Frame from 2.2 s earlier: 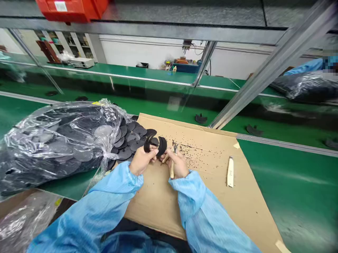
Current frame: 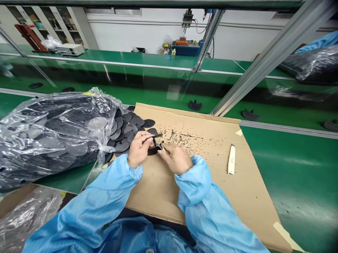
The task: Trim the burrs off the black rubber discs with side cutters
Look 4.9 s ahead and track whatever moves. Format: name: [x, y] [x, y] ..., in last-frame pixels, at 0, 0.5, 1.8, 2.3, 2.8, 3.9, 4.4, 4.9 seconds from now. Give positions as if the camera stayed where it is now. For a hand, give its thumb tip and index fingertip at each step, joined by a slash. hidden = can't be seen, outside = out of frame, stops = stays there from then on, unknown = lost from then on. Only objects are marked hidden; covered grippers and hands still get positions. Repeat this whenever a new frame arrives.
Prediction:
side cutters with cream handles: [164, 147] [164, 151] [166, 151] [169, 149] [167, 143] [166, 146] [176, 138] [177, 134]
curved black moulded part: [154, 144] [155, 149] [154, 150] [157, 148] [153, 141] [154, 147] [148, 141] [141, 133]
left hand: [152, 138]/[155, 136] [153, 143]/[158, 142] [153, 144]/[157, 144] [152, 143]/[155, 142] [159, 145]/[151, 132] [155, 143]/[151, 143] [148, 133]/[147, 133] [150, 129]/[144, 125]
right hand: [160, 150]/[159, 148] [160, 154]/[160, 155] [160, 155]/[159, 152] [164, 151]/[164, 151] [163, 145]/[162, 143] [164, 148]/[162, 142] [173, 140]/[174, 133] [176, 136]/[177, 130]

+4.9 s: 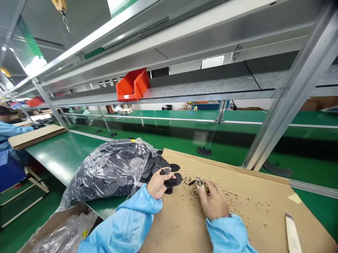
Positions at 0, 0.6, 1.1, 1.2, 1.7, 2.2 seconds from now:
side cutters with cream handles: [200, 183] [202, 184] [223, 196] stops
curved black moulded part: [167, 176] [155, 157] [179, 186] [181, 187] [181, 190] [184, 192]
left hand: [175, 174]/[170, 170] [158, 153]/[154, 150] [181, 183]/[178, 179] [181, 184]/[178, 180] [177, 184]/[178, 181] [181, 185]/[180, 184]
right hand: [201, 186]/[202, 181] [199, 186]/[202, 181] [199, 186]/[198, 179] [194, 188]/[193, 179] [187, 196]/[189, 181] [187, 196]/[188, 181]

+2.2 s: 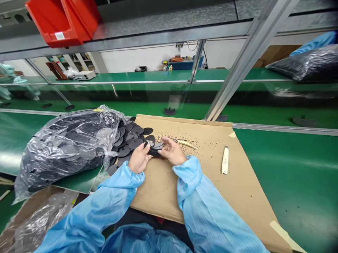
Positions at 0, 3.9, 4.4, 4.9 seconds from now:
curved black moulded part: [169, 111] [169, 111] [169, 111] [165, 101]
left hand: [150, 144]/[151, 142] [122, 89]/[121, 90] [158, 110]/[151, 108] [162, 105]/[160, 102]

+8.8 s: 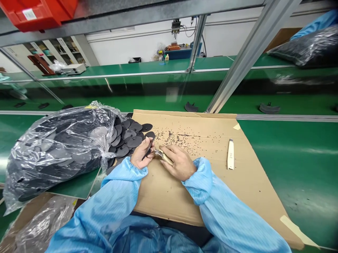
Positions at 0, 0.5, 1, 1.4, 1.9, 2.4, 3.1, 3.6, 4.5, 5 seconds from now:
side cutters with cream handles: [163, 156] [162, 159] [162, 159] [161, 159] [183, 145] [173, 142] [155, 151] [156, 151] [154, 136] [162, 130]
curved black moulded part: [148, 150] [147, 153] [147, 153] [146, 154] [142, 151] [139, 148] [140, 148] [141, 148] [156, 166] [161, 166]
left hand: [150, 137]/[151, 139] [151, 138]/[151, 142] [152, 138]/[152, 142] [151, 138]/[151, 142] [147, 137]/[149, 141] [142, 136]/[142, 139] [142, 133]/[143, 138] [143, 132]/[143, 138] [158, 153]/[162, 153] [160, 159]/[166, 151]
right hand: [162, 160]/[159, 148] [162, 163]/[157, 153] [163, 161]/[157, 152] [164, 161]/[156, 153] [182, 138]/[173, 141] [168, 145]/[167, 141] [158, 152]/[155, 148] [159, 152]/[156, 149] [152, 138]/[146, 134] [159, 132]/[155, 128]

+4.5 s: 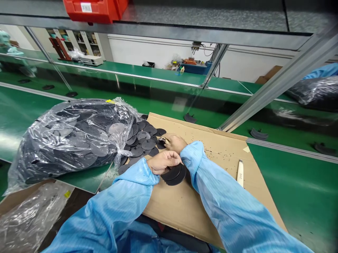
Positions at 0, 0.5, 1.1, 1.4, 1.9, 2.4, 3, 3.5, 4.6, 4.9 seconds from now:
side cutters with cream handles: [166, 142] [175, 137] [207, 159] [197, 162] [196, 157] [193, 155] [193, 158] [191, 161] [200, 157] [201, 156]
curved black moulded part: [174, 174] [178, 174] [172, 145] [176, 153] [175, 155] [177, 156] [173, 151] [177, 156] [146, 105] [146, 105]
curved black moulded part: [190, 119] [190, 119] [190, 119] [190, 119] [190, 119] [190, 119] [190, 119] [190, 119] [190, 119] [176, 112]
black rubber disc: [161, 144] [169, 141] [195, 149] [188, 152] [176, 151] [177, 154] [174, 149] [178, 154] [146, 104] [146, 104]
left hand: [180, 161]/[179, 161] [180, 167]/[183, 160] [173, 150]/[168, 145] [179, 153]/[178, 151] [180, 153]/[176, 148] [180, 157]/[178, 153] [175, 149]/[174, 148] [178, 154]/[178, 152] [168, 111]/[164, 107] [183, 115]/[180, 108]
right hand: [166, 144]/[160, 139] [174, 139]/[171, 135] [200, 154]/[199, 149] [192, 159]/[190, 153] [188, 155]/[188, 149] [182, 157]/[183, 153] [183, 157]/[181, 151] [183, 158]/[181, 156] [193, 151]/[190, 154] [192, 152]/[191, 152]

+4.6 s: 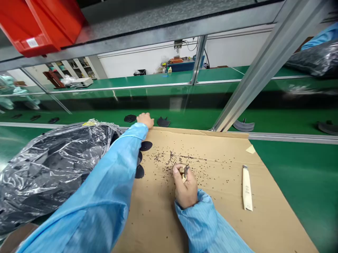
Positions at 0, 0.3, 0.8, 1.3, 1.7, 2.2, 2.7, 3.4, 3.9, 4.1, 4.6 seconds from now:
side cutters with cream handles: [184, 174] [186, 172] [183, 171] [167, 174] [167, 174] [167, 175] [167, 175] [168, 176] [161, 179] stops
curved black moulded part: [163, 122] [162, 117] [84, 199] [124, 193] [126, 189] [127, 190] [126, 191] [128, 184] [137, 195] [139, 197] [143, 198]
left hand: [153, 120]/[148, 116] [169, 122]/[165, 114] [156, 147]/[155, 144] [148, 165]/[148, 162] [149, 166]/[148, 164] [149, 166]/[148, 161] [150, 165]/[148, 161] [146, 160]/[145, 156] [150, 163]/[152, 160] [151, 165]/[153, 161] [153, 166]/[156, 163]
right hand: [175, 168]/[173, 171] [175, 168]/[176, 168] [169, 169]/[173, 161] [164, 174]/[165, 162] [165, 174]/[164, 164] [169, 177]/[163, 168] [166, 177]/[162, 171] [163, 178]/[161, 171] [161, 183]/[158, 173] [161, 185]/[157, 173] [166, 186]/[160, 178]

